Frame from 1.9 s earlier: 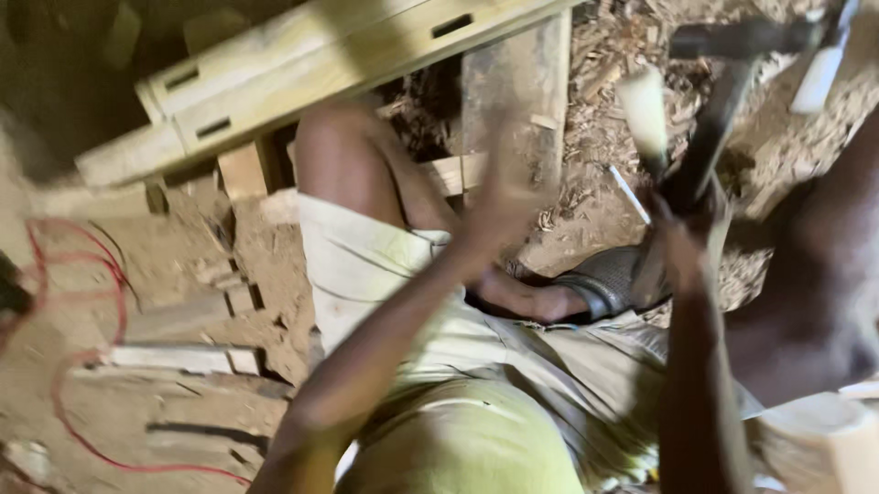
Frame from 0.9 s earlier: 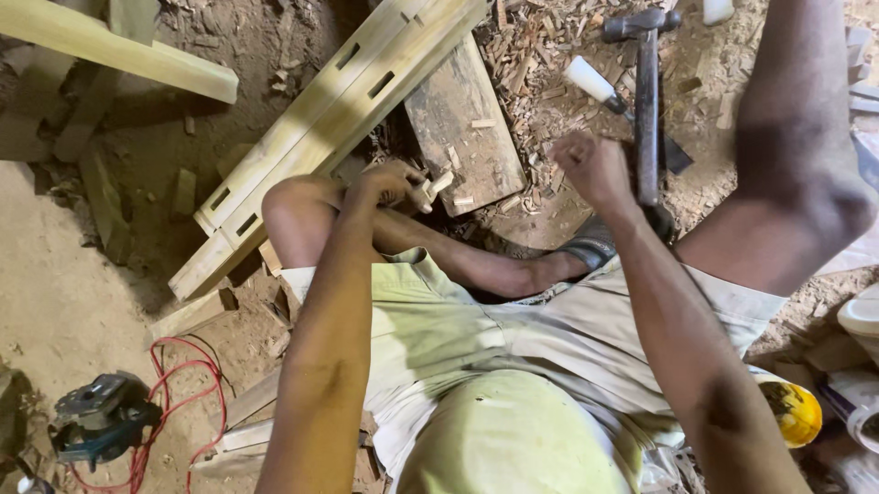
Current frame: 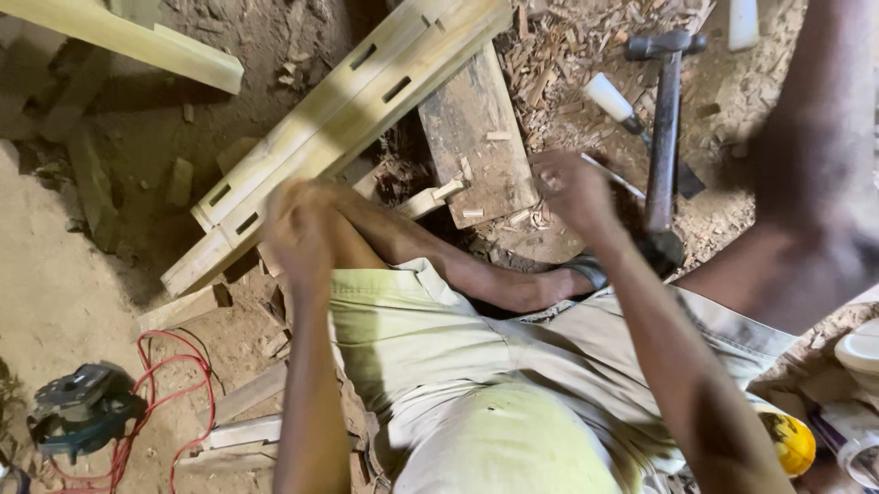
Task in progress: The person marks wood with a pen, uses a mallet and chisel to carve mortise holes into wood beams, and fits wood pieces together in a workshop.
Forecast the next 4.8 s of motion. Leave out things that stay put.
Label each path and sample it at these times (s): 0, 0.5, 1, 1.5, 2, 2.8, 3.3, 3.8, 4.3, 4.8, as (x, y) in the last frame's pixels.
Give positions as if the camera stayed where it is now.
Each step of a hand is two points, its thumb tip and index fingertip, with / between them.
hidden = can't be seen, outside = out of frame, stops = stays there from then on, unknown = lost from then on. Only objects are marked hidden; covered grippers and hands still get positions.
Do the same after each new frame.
short wooden plank with tenon ends: (412, 207) (434, 220) (328, 229) (333, 44) (717, 198) (749, 83) (552, 58) (399, 98) (334, 118) (271, 97)
shorter wooden beam with two mortises: (336, 148) (336, 148) (336, 148) (336, 148) (326, 161) (381, 172) (274, 207) stops
longer wooden beam with two mortises: (378, 44) (378, 44) (378, 44) (378, 44) (403, 58) (418, 77) (394, 98) stops
left hand: (316, 214)/(306, 194) (360, 280)/(372, 273) (356, 221)/(364, 214) (410, 112)/(408, 75) (362, 163)/(315, 89) (335, 196)/(317, 164) (246, 190)/(246, 172) (412, 108)/(409, 91) (339, 120)/(340, 115) (307, 124)/(275, 123)
right hand: (532, 187)/(532, 165) (470, 208)/(471, 187) (494, 200)/(473, 173) (445, 170)/(468, 79) (641, 302)/(680, 272) (623, 187)/(650, 144) (523, 119)/(549, 83) (429, 163)/(453, 118) (462, 217)/(462, 193) (500, 223)/(506, 217)

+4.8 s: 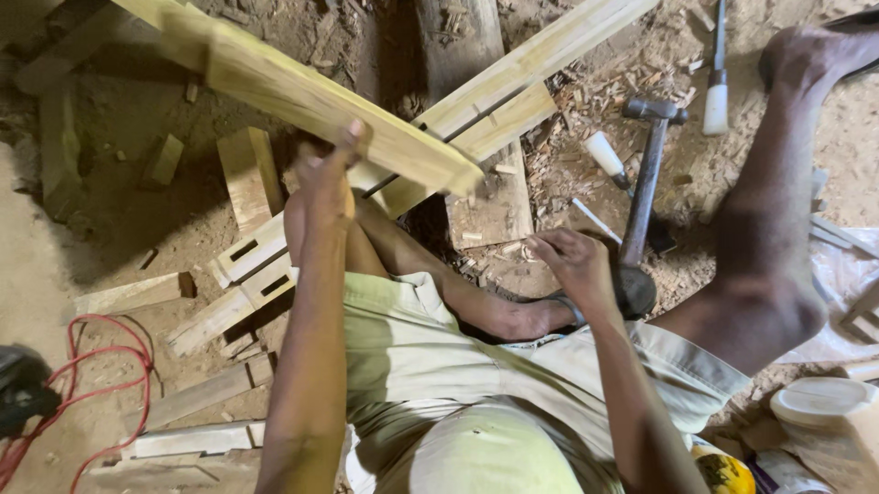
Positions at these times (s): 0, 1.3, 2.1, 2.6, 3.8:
short wooden plank with tenon ends: (323, 107) (412, 126) (400, 161) (412, 170) (424, 185)
left hand: (358, 136)/(317, 132) (444, 173)/(423, 151) (438, 163)/(424, 136) (442, 182)/(432, 150) (466, 202)/(450, 163)
right hand: (533, 245)/(537, 240) (555, 252)/(558, 251) (551, 253)/(554, 249) (568, 245)/(568, 241) (619, 202)/(620, 200)

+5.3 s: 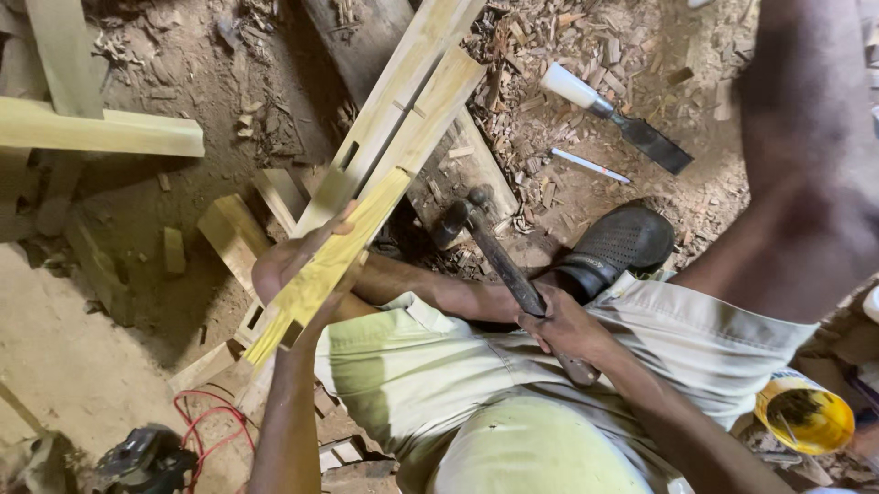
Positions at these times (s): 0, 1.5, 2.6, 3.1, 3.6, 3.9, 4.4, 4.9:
ball-peen hammer: (511, 277) (438, 300) (434, 296) (468, 301) (515, 296) (529, 288) stops
short wooden plank with tenon ends: (332, 258) (338, 237) (354, 234) (345, 235) (330, 235) (340, 228) (335, 227) (333, 233)
white pen: (591, 165) (591, 165) (591, 165) (591, 165) (591, 165) (591, 165) (581, 171) (570, 141)
left hand: (354, 258)/(338, 219) (376, 235)/(366, 202) (392, 220)/(377, 187) (390, 216)/(372, 181) (381, 210)/(362, 193) (409, 196)/(376, 185) stops
right hand: (516, 322)/(520, 311) (418, 307)/(410, 296) (414, 305)/(418, 302) (464, 320)/(476, 322) (499, 309)/(508, 301) (565, 214)/(566, 210) (593, 186)/(594, 168) (573, 162)/(572, 156)

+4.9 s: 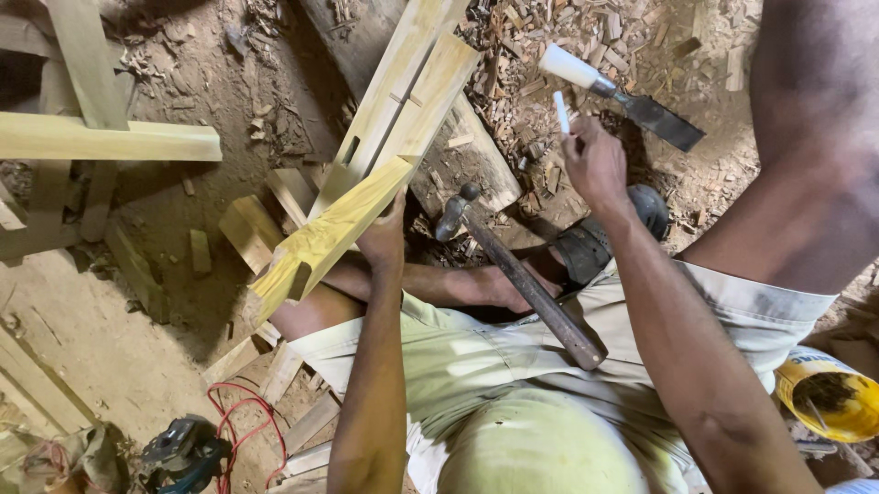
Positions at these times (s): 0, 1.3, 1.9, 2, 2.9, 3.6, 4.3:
short wooden plank with tenon ends: (334, 231) (346, 220) (350, 217) (349, 217) (348, 210) (298, 157) (289, 101)
white pen: (564, 121) (528, 130) (525, 131) (525, 130) (528, 128) (540, 127) (570, 117)
left hand: (401, 188)/(375, 183) (402, 190)/(382, 180) (400, 189)/(384, 182) (399, 188)/(386, 180) (360, 231)/(313, 226) (336, 162)/(300, 156) (303, 94)/(252, 101)
right hand: (574, 141)/(574, 134) (543, 139)/(541, 130) (538, 139)/(537, 132) (539, 139)/(539, 132) (542, 135)/(542, 127) (556, 137)/(552, 124) (568, 110)/(576, 117)

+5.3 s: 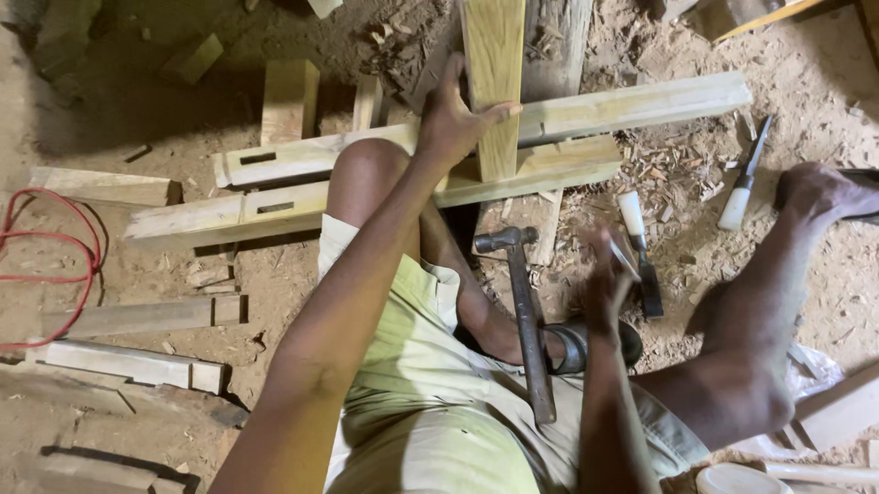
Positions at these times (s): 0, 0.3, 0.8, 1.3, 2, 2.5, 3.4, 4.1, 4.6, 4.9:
short wooden plank with tenon ends: (494, 75) (494, 73) (496, 81) (533, 93) (520, 92) (607, 188) (421, 131) (343, 143) stops
white pen: (621, 257) (558, 182) (552, 213) (556, 220) (594, 201) (583, 199) (566, 195) (547, 196) stops
shorter wooden beam with two mortises: (398, 192) (398, 192) (412, 193) (418, 205) (392, 214) stops
left hand: (512, 109)/(479, 66) (517, 86)/(514, 79) (521, 96)/(519, 96) (559, 117)/(555, 115) (534, 90)/(541, 79) (586, 213)/(579, 167) (382, 61)/(396, 61) (294, 94)/(327, 106) stops
right hand: (604, 235)/(590, 228) (538, 185)/(550, 161) (537, 205)/(544, 191) (545, 211)/(549, 198) (562, 186)/(556, 188) (569, 186)/(566, 187) (541, 185)/(539, 188) (510, 192)/(520, 189) (512, 190)/(519, 185) (517, 193)/(522, 192)

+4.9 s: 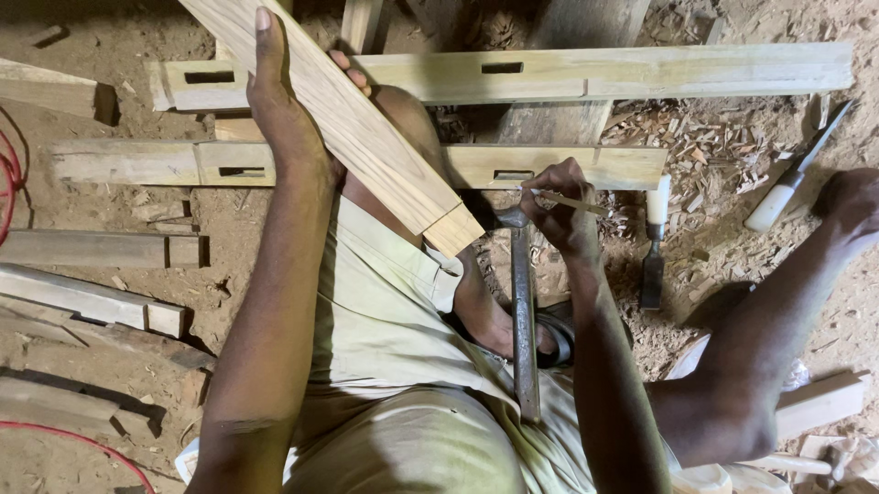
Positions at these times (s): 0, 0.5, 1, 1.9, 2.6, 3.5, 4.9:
short wooden plank with tenon ends: (334, 107) (335, 107) (336, 108) (343, 109) (346, 110) (346, 108) (358, 130)
white pen: (566, 202) (566, 200) (568, 200) (515, 252) (514, 248) (516, 247) (592, 346)
left hand: (266, 25)/(315, 42) (265, 24)/(318, 44) (268, 28)/(321, 45) (291, 34)/(302, 20) (296, 34)/(307, 22) (297, 31)/(312, 24) (338, 73)/(352, 73)
right hand: (527, 186)/(533, 186) (526, 184)/(531, 187) (527, 184)/(529, 185) (447, 226)/(456, 219) (450, 224)/(460, 220) (453, 226)/(462, 221) (549, 320)/(552, 318)

